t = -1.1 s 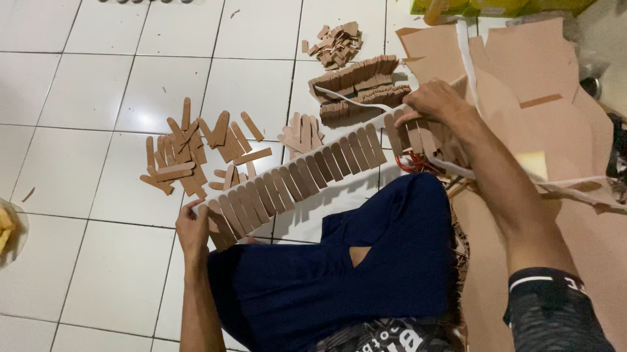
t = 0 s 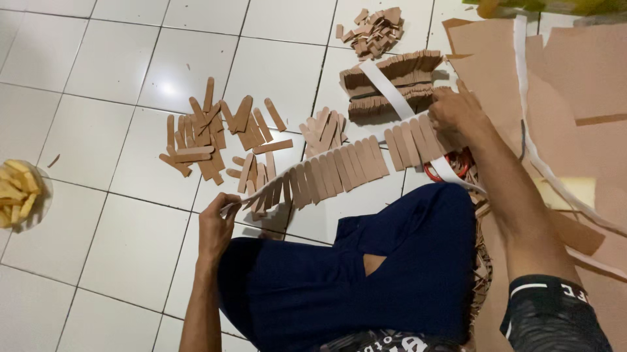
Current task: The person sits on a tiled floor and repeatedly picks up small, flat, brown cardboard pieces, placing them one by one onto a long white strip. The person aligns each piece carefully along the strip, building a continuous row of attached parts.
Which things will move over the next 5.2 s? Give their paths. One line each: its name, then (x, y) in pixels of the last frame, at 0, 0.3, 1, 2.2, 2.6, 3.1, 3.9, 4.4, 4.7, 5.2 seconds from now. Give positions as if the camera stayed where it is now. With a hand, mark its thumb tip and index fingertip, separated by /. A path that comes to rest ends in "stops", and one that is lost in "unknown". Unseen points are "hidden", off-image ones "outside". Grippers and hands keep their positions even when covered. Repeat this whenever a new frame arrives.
long white strip with a row of cardboard pieces: (333, 168) (323, 167) (287, 204) (291, 205) (291, 205) (291, 205) (291, 205) (287, 207) (280, 211) (272, 219)
flat brown cardboard piece with rounded tip: hidden hidden (236, 176) (306, 200) (306, 199) (307, 203) (307, 203) hidden hidden hidden
left hand: (239, 204)/(237, 200) (210, 204)/(208, 198) (240, 194)/(221, 192) (294, 206)/(290, 191) (293, 204)/(290, 189) (294, 209)/(291, 193) (299, 210)/(299, 190) (287, 221)/(279, 209) (284, 214)/(278, 204) (286, 211)/(280, 191)
right hand: (437, 124)/(439, 121) (445, 122)/(450, 115) (328, 184)/(334, 178) (310, 199)/(313, 196) (310, 198)/(315, 196) (310, 200)/(314, 199) (304, 180)/(311, 178) (248, 187)/(251, 154) (264, 185)/(266, 154) (266, 184)/(272, 153)

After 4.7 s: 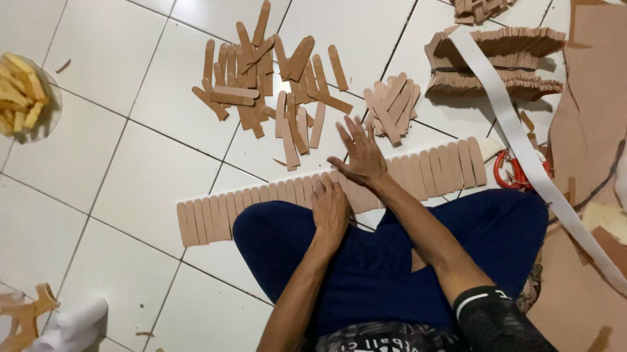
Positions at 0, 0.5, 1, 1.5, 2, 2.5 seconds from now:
long white strip with a row of cardboard pieces: (335, 192) (326, 199) (313, 204) (282, 208) (284, 205) (288, 202)
left hand: (339, 195)/(332, 182) (343, 193)/(340, 170) (336, 191)/(331, 177) (315, 188)/(312, 175) (314, 189)/(309, 175) (318, 179)/(318, 174)
right hand: (328, 161)/(337, 125) (336, 164)/(346, 126) (349, 168)/(359, 131) (389, 127)/(418, 84) (335, 159)/(346, 121) (413, 176)/(419, 169)

